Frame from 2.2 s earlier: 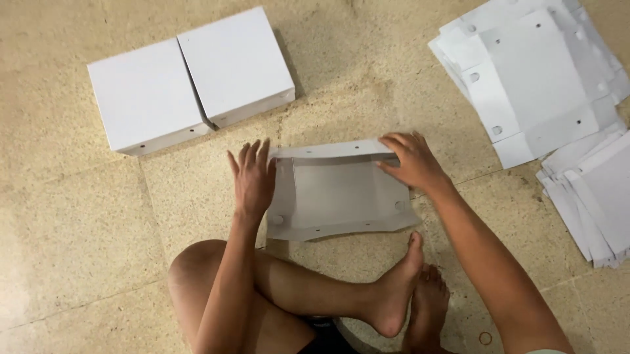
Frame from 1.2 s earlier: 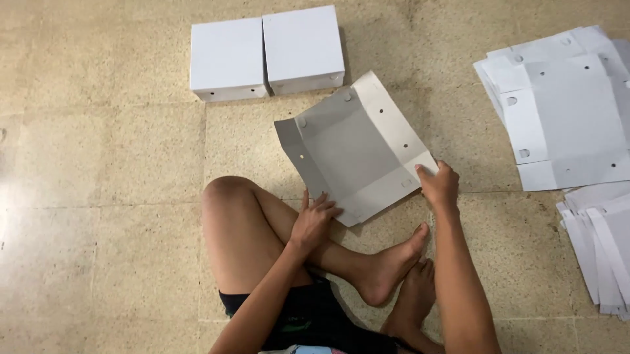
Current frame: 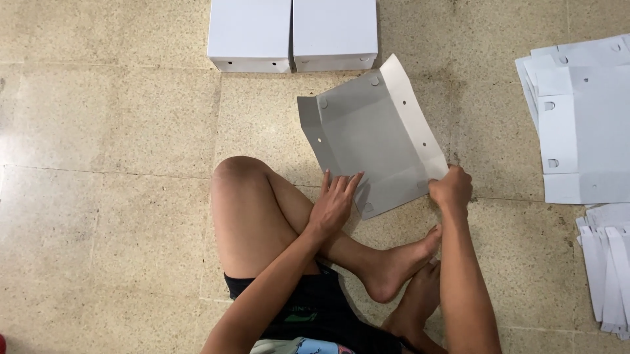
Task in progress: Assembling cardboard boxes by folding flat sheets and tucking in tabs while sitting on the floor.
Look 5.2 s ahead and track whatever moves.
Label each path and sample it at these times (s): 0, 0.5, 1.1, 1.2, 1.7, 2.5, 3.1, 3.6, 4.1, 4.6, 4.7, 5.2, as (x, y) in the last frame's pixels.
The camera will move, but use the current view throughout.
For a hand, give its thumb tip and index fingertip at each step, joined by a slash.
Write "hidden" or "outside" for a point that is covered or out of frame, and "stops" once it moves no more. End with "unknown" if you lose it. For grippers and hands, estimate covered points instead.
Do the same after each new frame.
grey and white cardboard box blank: (369, 141) (369, 145) (364, 141) (366, 142) (370, 140) (362, 130) (343, 145) stops
left hand: (346, 195)/(359, 173) (348, 197)/(357, 170) (334, 179)/(324, 163) (331, 176)/(328, 163) (350, 210)/(332, 161) (355, 189)/(351, 193) (372, 216)/(368, 199) (371, 216)/(368, 195) (372, 212)/(371, 192) (368, 199)/(370, 190) stops
right hand: (432, 182)/(444, 175) (414, 185)/(423, 181) (405, 167)/(415, 168) (416, 165)/(421, 172) (396, 212)/(419, 157) (415, 166)/(437, 151) (372, 177)/(405, 156) (402, 139)/(400, 135) (375, 202)/(376, 197) (381, 201)/(377, 197) (382, 197)/(379, 197) (382, 199)/(379, 203)

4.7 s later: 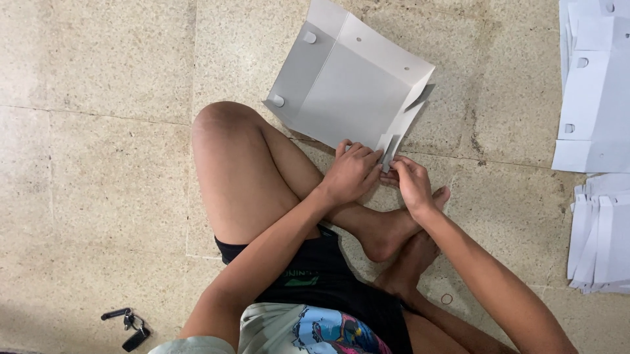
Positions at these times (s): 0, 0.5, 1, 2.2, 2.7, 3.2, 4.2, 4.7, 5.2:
left hand: (380, 166)/(380, 153) (379, 166)/(379, 154) (377, 166)/(378, 154) (374, 164)/(375, 155) (373, 165)/(375, 157) (374, 165)/(376, 160) (371, 163)/(374, 160) (369, 161)/(376, 155) (364, 161)/(376, 149)
right hand: (392, 161)/(386, 159) (390, 162)/(384, 164) (392, 163)/(385, 165) (383, 162)/(379, 175) (380, 168)/(377, 162) (382, 167)/(380, 170) (380, 169)/(378, 172) (378, 173)/(378, 170) (368, 189)/(370, 170)

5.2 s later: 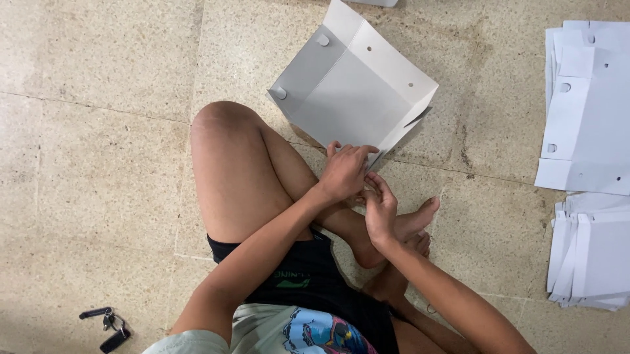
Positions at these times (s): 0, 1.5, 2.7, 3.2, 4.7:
grey and white cardboard box blank: (352, 94) (377, 99) (379, 111) (377, 109) (402, 181)
left hand: (362, 165)/(375, 153) (332, 156)/(333, 117) (346, 63)/(316, 42) (338, 52)/(356, 30) (357, 275)/(324, 176)
right hand: (365, 192)/(367, 174) (399, 164)/(414, 143) (446, 101)/(454, 90) (443, 74)/(429, 59) (388, 336)/(355, 203)

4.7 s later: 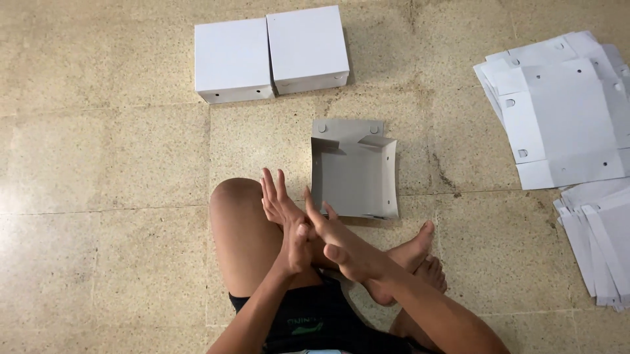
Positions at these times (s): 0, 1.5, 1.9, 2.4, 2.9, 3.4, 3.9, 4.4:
left hand: (308, 226)/(279, 170) (263, 261)/(209, 186) (295, 241)/(297, 190) (299, 210)/(315, 239) (315, 217)/(310, 187) (310, 215)/(301, 196) (295, 211)/(291, 181) (311, 216)/(326, 182)
right hand: (332, 256)/(307, 188) (377, 193)/(340, 152) (322, 214)/(341, 150) (304, 228)/(318, 172) (312, 209)/(292, 226) (314, 211)/(293, 228) (319, 192)/(312, 182) (331, 168)/(316, 198)

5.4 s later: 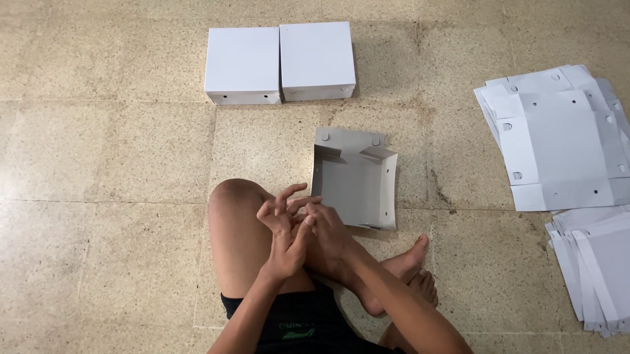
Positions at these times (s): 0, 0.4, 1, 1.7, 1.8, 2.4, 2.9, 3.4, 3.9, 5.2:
grey and white cardboard box blank: (353, 183) (353, 183) (353, 183) (347, 168) (344, 166) (349, 165) (346, 166) (341, 169) (329, 173) (322, 174)
left hand: (310, 216)/(284, 204) (304, 247)/(298, 261) (310, 204)/(313, 167) (323, 214)/(325, 189) (320, 210)/(326, 190) (321, 212)/(319, 206) (319, 210)/(319, 207) (354, 212)/(357, 203) (360, 201)/(372, 195) (366, 185)/(377, 185)
right hand: (303, 201)/(283, 220) (340, 183)/(314, 181) (308, 235)/(316, 248) (376, 208)/(384, 176) (371, 203)/(378, 171) (383, 206)/(379, 206) (381, 207)/(380, 204) (380, 209)/(376, 204) (375, 202)/(396, 182) (377, 192)/(374, 196)

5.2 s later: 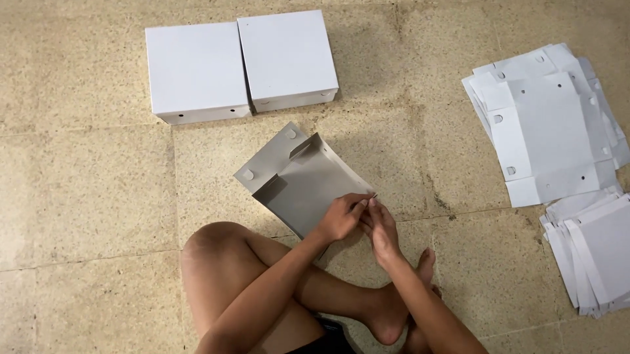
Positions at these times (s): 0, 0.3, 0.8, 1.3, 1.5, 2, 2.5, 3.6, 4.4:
right hand: (371, 201)/(365, 201) (371, 204)/(367, 205) (372, 203)/(365, 207) (376, 203)/(369, 209) (371, 204)/(367, 209) (371, 203)/(367, 206) (369, 204)/(367, 208) (369, 208)/(367, 218) (366, 205)/(365, 221)

